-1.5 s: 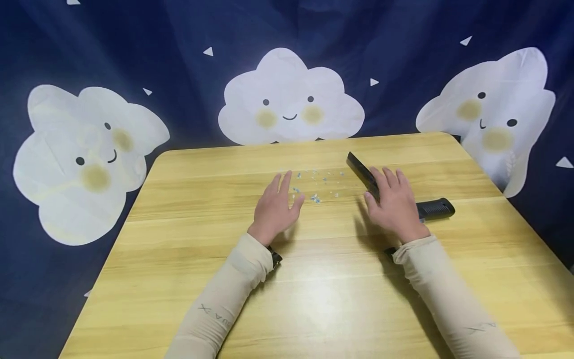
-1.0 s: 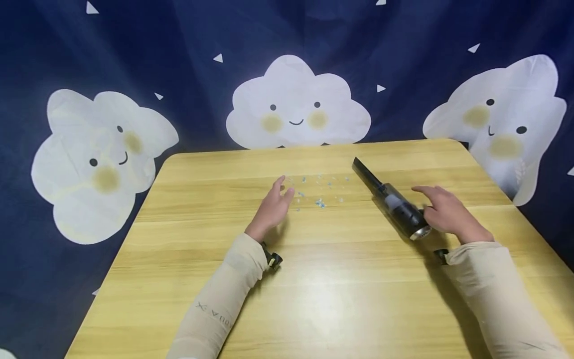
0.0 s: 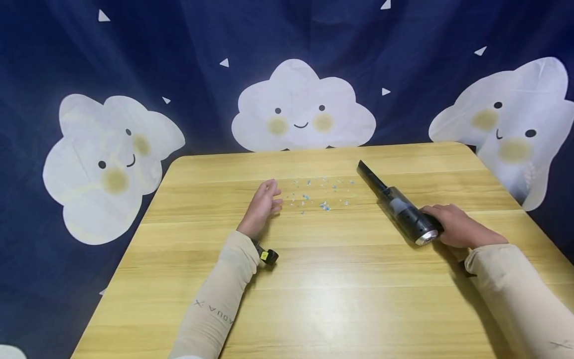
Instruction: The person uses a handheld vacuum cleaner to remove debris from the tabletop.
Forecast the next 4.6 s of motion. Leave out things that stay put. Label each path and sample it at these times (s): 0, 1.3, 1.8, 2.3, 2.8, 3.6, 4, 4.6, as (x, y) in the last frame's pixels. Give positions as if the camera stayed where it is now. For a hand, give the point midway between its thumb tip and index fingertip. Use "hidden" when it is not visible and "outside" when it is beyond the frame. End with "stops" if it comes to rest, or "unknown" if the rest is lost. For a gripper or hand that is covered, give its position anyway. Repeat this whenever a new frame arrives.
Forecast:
black handheld vacuum cleaner: (413, 221) (390, 190) (382, 175) (384, 160) (404, 156) (404, 157) (405, 155) (410, 156)
left hand: (273, 180) (273, 181) (275, 181) (278, 183) (275, 188) (273, 191) stops
right hand: (430, 224) (395, 206) (376, 194) (373, 177) (390, 171) (395, 170) (400, 161) (413, 156)

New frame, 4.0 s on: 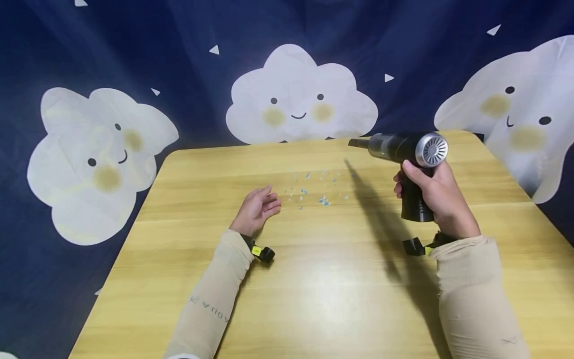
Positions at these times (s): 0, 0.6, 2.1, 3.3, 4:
right hand: (403, 158) (418, 152) (408, 155) stops

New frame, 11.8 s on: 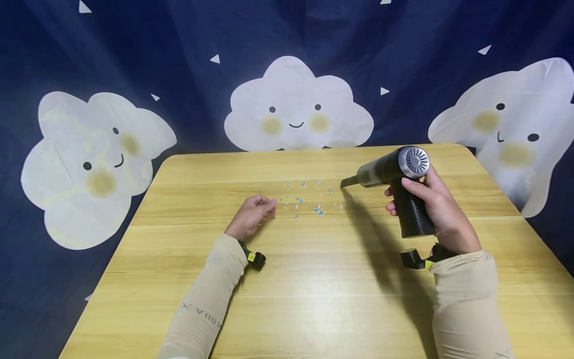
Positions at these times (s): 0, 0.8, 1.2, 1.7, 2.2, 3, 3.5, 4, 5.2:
black handheld vacuum cleaner: (398, 170) (413, 170) (413, 171) (413, 171) (413, 172) (419, 173) (422, 174) (419, 176) (412, 176)
right hand: (400, 169) (416, 170) (417, 171) (416, 171) (416, 172) (426, 172) (429, 175) (426, 179) (419, 175)

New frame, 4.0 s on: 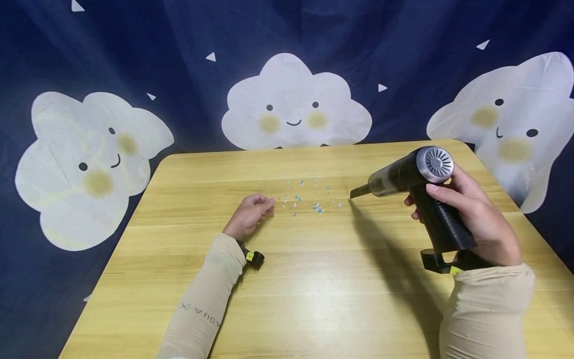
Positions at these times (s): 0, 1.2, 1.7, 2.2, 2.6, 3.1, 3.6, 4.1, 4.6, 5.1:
right hand: (424, 177) (417, 173) (419, 173) (424, 175) (423, 175) (422, 171) (429, 168) stops

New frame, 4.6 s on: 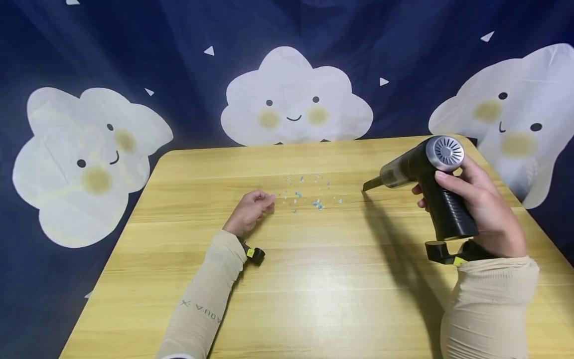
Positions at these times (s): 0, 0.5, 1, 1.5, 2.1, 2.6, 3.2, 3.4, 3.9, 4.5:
black handheld vacuum cleaner: (425, 165) (425, 165) (424, 164) (421, 165) (413, 166) (409, 165) (408, 166) (406, 167) (402, 167) (400, 168)
right hand: (435, 163) (434, 164) (434, 164) (431, 165) (422, 165) (418, 164) (416, 166) (415, 167) (411, 169) (409, 169)

